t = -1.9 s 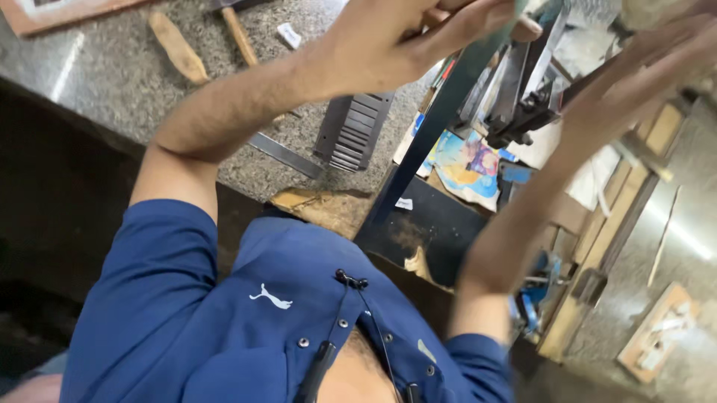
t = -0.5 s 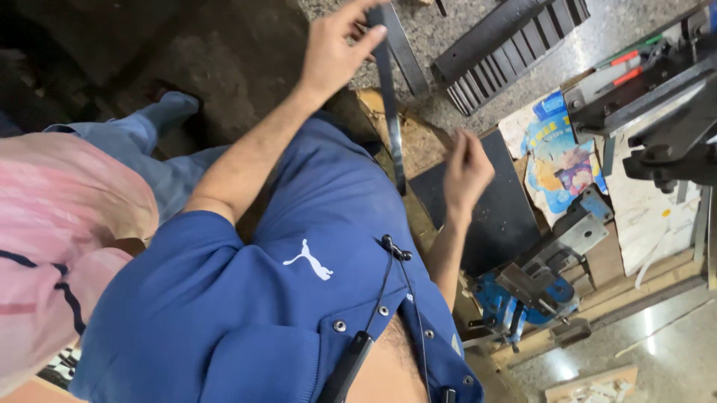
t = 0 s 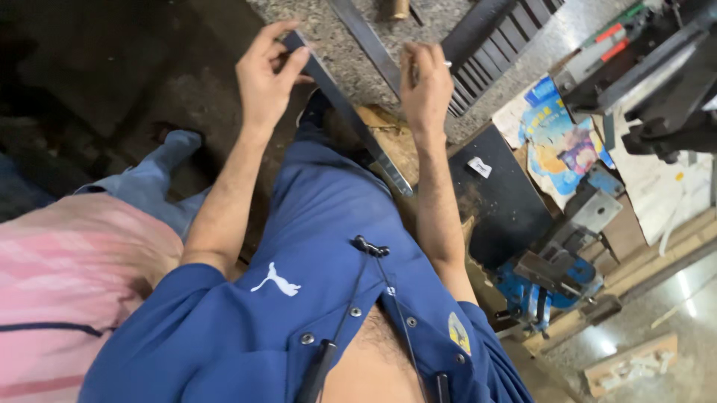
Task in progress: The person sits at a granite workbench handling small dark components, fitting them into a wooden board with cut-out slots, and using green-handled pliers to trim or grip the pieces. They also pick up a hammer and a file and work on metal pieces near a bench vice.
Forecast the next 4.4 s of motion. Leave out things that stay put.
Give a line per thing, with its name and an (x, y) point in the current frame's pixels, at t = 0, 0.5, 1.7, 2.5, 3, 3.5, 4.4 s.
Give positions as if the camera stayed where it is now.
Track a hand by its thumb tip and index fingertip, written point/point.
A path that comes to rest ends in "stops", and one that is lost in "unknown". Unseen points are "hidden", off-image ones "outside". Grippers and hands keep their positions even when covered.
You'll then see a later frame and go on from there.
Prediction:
dark steel strip: (348, 112) (362, 117) (477, 123) (501, 173) (505, 221) (505, 229) (509, 238)
left hand: (305, 52)/(298, 24) (327, 53)/(321, 23) (456, 74)/(453, 6) (471, 131)/(488, 103) (471, 190)/(488, 170) (474, 196)/(491, 183) (483, 207)/(501, 196)
right hand: (407, 53)/(409, 45) outside (462, 130)/(498, 121) (485, 181)/(522, 186) (496, 228)/(535, 242) (497, 240)/(536, 254) (504, 252)/(544, 270)

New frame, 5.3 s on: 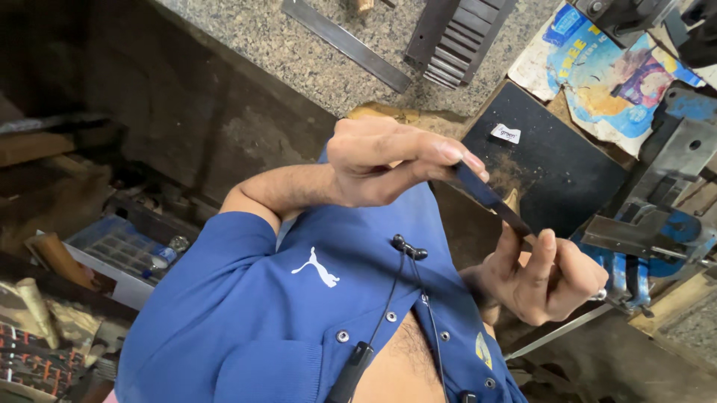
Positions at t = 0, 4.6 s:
dark steel strip: (501, 208) outside
left hand: (446, 172)/(455, 152) outside
right hand: (510, 223)/(553, 233) outside

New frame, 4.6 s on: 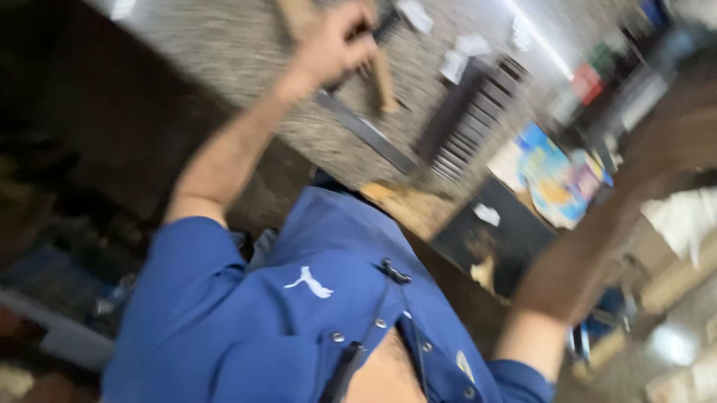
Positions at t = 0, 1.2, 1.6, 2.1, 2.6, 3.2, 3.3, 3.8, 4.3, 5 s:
wooden-handled hammer: (381, 73) (469, 227) (469, 232) (461, 214) (456, 208) (452, 204) (449, 202) (511, 256) (511, 268) (511, 268)
dark steel strip: (364, 47) (414, 175) (409, 196) (416, 199) (415, 199) (414, 201) (413, 204) (427, 185) (440, 198) (435, 227)
left hand: (358, 15)/(359, 1) (433, 159)/(420, 173) (423, 177)/(425, 176) (428, 182)/(426, 176) (428, 181)/(426, 175) (429, 181)/(426, 176) (429, 181)/(426, 175) (428, 182)/(430, 182) (455, 184)/(442, 206) (430, 235)/(444, 215)
right hand: (637, 59)/(690, 44) (448, 242)/(452, 237) (449, 249)/(459, 243) (446, 241)/(470, 221) (441, 236)/(462, 213) (437, 232)/(457, 208) (436, 229)/(457, 206) (504, 269)/(521, 255) (462, 241)/(464, 231) (443, 229)/(436, 229)

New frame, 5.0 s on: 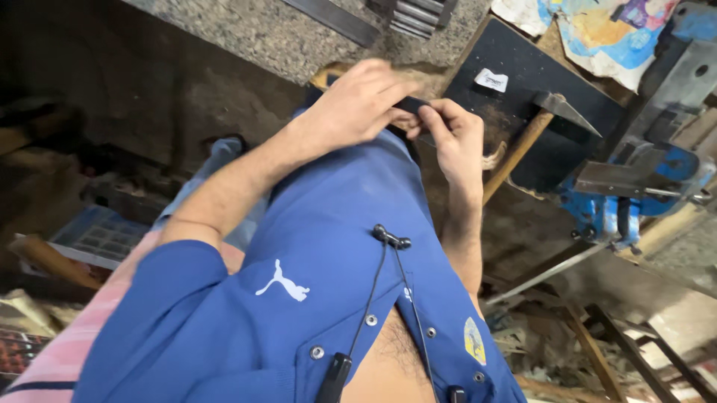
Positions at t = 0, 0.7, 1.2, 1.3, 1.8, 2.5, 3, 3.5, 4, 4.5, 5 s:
small white printed label: (491, 79) (491, 79) (491, 79) (491, 79) (491, 79) (486, 83) (499, 113) (495, 118) (508, 122) stops
wooden-handled hammer: (523, 143) (512, 139) (434, 76) (433, 75) (420, 61) (529, 155) (542, 145) (539, 151) stops
dark steel strip: (411, 105) (390, 74) (390, 75) (390, 79) (389, 78) (395, 66) (417, 97) (452, 106) (448, 86) (469, 123) (477, 127)
left hand: (402, 117)/(414, 84) (401, 46)/(403, 41) (405, 44)/(406, 37) (402, 46)/(403, 40) (402, 41)/(407, 40) (418, 72)/(397, 79) (434, 75)/(411, 102) (449, 112)/(452, 96) (440, 96)/(446, 79) (461, 120)/(467, 115) (459, 125)/(475, 121)
right hand: (426, 107)/(419, 110) (501, 147)/(517, 131) (432, 102)/(444, 67) (430, 101)/(436, 67) (423, 92)/(431, 58) (490, 97)/(505, 77) (513, 151)/(546, 148) (461, 110)/(487, 97) (494, 121)/(510, 102) (483, 130)/(493, 118) (483, 131)/(506, 115)

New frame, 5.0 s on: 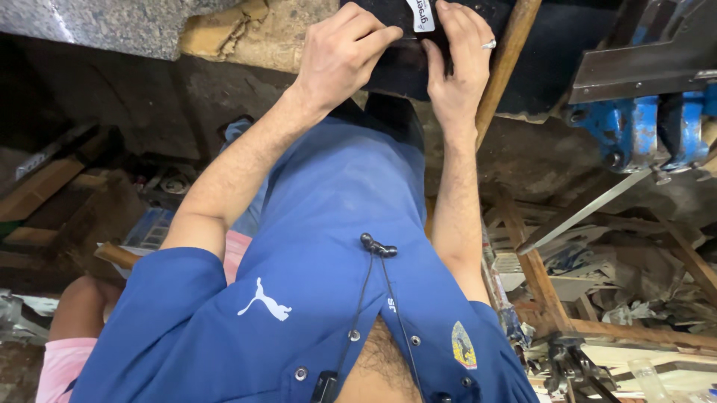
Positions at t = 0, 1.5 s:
right hand: (427, 41)/(441, 6) (401, 35)/(406, 5)

